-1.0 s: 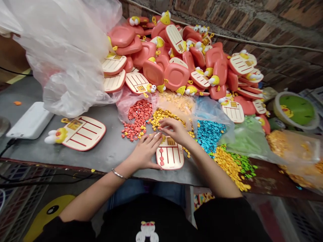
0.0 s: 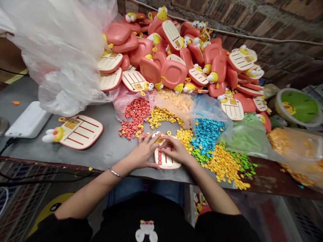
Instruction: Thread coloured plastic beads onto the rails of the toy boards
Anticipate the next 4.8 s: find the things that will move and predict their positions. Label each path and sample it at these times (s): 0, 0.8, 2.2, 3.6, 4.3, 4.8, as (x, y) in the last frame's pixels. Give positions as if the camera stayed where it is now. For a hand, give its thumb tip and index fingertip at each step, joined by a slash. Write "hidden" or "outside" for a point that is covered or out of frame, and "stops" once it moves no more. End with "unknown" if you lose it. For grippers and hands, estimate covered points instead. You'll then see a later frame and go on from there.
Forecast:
right hand: (160, 149)/(158, 141) (160, 127)/(158, 125) (168, 127)/(165, 126) (159, 127)/(158, 126) (174, 139)/(173, 143) (164, 156)/(165, 157)

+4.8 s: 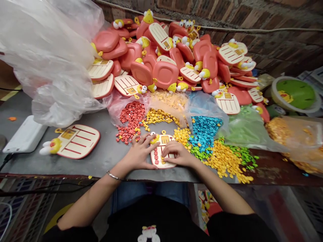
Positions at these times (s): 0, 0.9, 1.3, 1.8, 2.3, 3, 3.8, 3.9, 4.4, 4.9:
right hand: (162, 157)/(164, 158) (171, 139)/(170, 143) (160, 153)/(158, 148) (167, 119)/(162, 118) (173, 128)/(172, 126) (170, 138)/(168, 139) (202, 129)/(200, 125) (204, 129)/(201, 125) (197, 130)/(195, 130) (172, 141)/(172, 144)

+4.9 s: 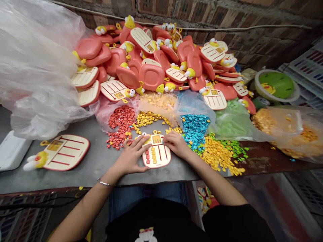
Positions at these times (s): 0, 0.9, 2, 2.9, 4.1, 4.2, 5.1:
small blue bead: (163, 140) (161, 160) stops
right hand: (163, 142)/(163, 145) (181, 137)/(178, 138) (162, 157)/(161, 154) (163, 136)/(161, 138) (180, 144)/(179, 143) (179, 144)/(179, 144) (176, 138)/(175, 140)

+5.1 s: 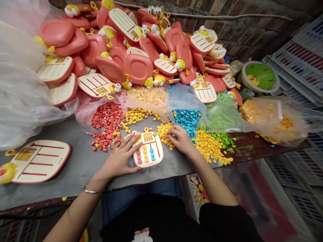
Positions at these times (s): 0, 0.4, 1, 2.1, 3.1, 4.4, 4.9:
small green bead: (155, 134) (155, 134) (155, 134) (155, 134) (159, 152) (159, 156) (159, 156)
right hand: (168, 135)/(167, 136) (175, 131)/(172, 130) (158, 134)/(156, 134) (159, 144)/(157, 143) (152, 140)/(148, 137) (168, 130)/(164, 129) (156, 135)/(153, 136)

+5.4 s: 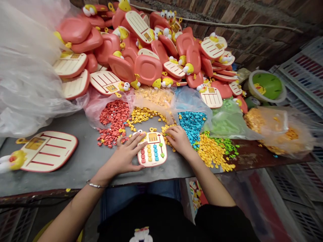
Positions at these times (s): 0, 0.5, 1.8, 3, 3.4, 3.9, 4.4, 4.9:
right hand: (168, 135)/(165, 135) (158, 135)/(157, 138) (163, 137)/(160, 139) (169, 142)/(168, 143) (171, 153)/(168, 154) (166, 140)/(164, 142) (155, 135)/(157, 137) (158, 136)/(156, 134)

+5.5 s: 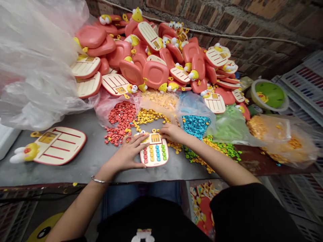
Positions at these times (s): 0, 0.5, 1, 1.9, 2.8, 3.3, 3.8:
left hand: (147, 165)/(150, 144) (147, 165)/(150, 145) (146, 165)/(151, 144) (145, 163)/(149, 144) outside unknown

